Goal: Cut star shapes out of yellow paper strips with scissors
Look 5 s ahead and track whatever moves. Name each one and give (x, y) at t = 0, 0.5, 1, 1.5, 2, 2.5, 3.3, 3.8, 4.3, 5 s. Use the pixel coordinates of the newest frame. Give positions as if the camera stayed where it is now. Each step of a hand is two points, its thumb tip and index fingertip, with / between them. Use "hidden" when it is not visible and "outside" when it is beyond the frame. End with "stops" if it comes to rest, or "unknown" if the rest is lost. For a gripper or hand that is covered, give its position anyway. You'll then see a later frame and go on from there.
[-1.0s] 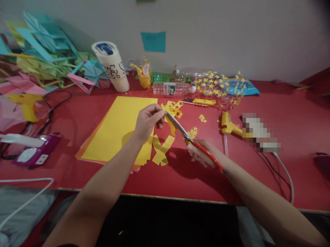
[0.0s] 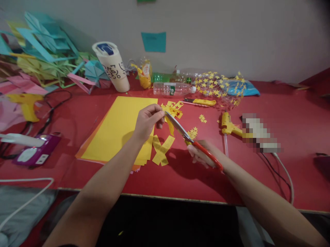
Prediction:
yellow paper strip: (171, 123) (170, 123) (181, 120) (182, 120) (182, 120) (175, 121) (166, 116) stops

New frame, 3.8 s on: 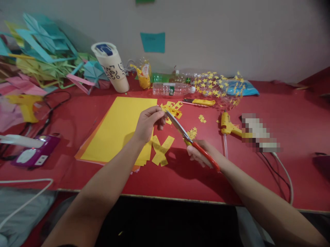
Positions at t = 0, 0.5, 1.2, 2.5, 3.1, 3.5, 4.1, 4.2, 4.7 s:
red-handled scissors: (191, 141) (192, 141) (192, 142) (192, 142) (191, 143) (200, 132) (203, 127) (201, 128) (201, 129)
yellow paper strip: (164, 115) (164, 115) (164, 115) (168, 124) (167, 128) (170, 132) (178, 148) (176, 140) (183, 151)
left hand: (163, 112)/(164, 118) (163, 113)/(164, 118) (163, 113)/(163, 118) (166, 115)/(163, 119) (167, 116)/(163, 119) (173, 121)/(171, 124) (186, 136)/(183, 137) (183, 131)/(179, 132) (188, 144)/(186, 136)
right hand: (182, 149)/(194, 155) (182, 146)/(193, 156) (181, 148)/(193, 156) (181, 149)/(193, 156) (180, 149)/(191, 156) (187, 138)/(194, 146) (192, 135)/(195, 139) (193, 134)/(197, 139) (188, 137)/(198, 143)

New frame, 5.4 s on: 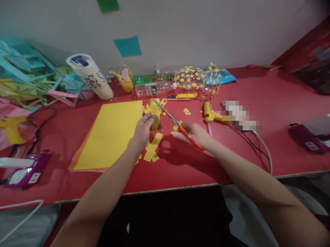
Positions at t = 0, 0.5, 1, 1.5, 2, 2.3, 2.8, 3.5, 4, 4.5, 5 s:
red-handled scissors: (180, 126) (176, 131) (176, 131) stops
yellow paper strip: (155, 115) (148, 110) (148, 110) (150, 111) (150, 112) (149, 112) (149, 111) (149, 118) (150, 120) (150, 120) (153, 120)
left hand: (156, 116)/(157, 120) (149, 113)/(152, 119) (148, 113)/(149, 122) (151, 114)/(151, 122) (151, 114)/(152, 122) (151, 114)/(152, 122) (151, 114)/(152, 122) (145, 111)/(146, 117) (145, 113)/(144, 119) (145, 113)/(144, 120) (147, 114)/(147, 119)
right hand: (171, 134)/(184, 135) (168, 139)/(185, 140) (168, 139)/(184, 141) (167, 139)/(180, 144) stops

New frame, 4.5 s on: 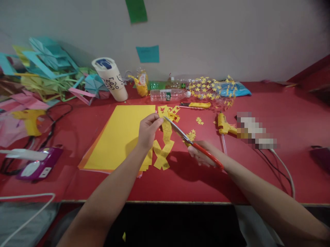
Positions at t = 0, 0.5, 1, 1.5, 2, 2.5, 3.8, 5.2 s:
yellow paper strip: (167, 126) (170, 126) (173, 124) (174, 124) (174, 124) (172, 124) (158, 123) (150, 121)

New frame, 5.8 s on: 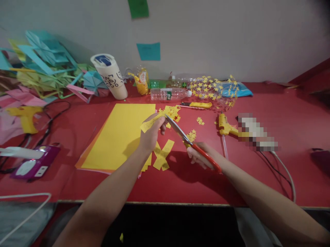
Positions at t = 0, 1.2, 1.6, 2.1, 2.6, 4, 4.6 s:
red-handled scissors: (191, 143) (191, 143) (193, 141) (192, 142) (192, 143) (192, 144) (197, 139)
yellow paper strip: (152, 122) (151, 122) (160, 117) (162, 123) (166, 128) (166, 129) (167, 115)
left hand: (163, 117)/(166, 125) (163, 117)/(166, 124) (155, 114)/(159, 113) (165, 116)/(164, 118) (166, 118)/(163, 123) (167, 120)/(162, 127) (162, 114)/(164, 118)
right hand: (182, 150)/(192, 157) (180, 151)/(193, 157) (182, 147)/(194, 154) (183, 147)/(195, 153) (182, 151)/(193, 156) (182, 149)/(194, 158) (192, 143)/(196, 156)

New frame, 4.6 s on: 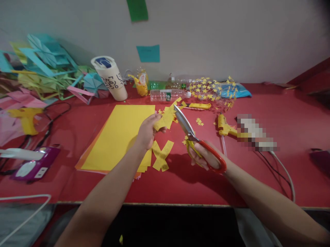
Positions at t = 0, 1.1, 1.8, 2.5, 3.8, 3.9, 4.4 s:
red-handled scissors: (196, 140) (191, 145) stops
yellow paper strip: (167, 116) (150, 119) (153, 118) (153, 118) (149, 115) stops
left hand: (161, 115)/(163, 119) (161, 118)/(161, 120) (162, 121)/(162, 127) (162, 121)/(162, 129) (160, 122)/(159, 129) stops
right hand: (191, 144)/(195, 157) (181, 153)/(192, 157) (181, 154)/(194, 158) (181, 152)/(193, 158) (180, 154)/(194, 160) stops

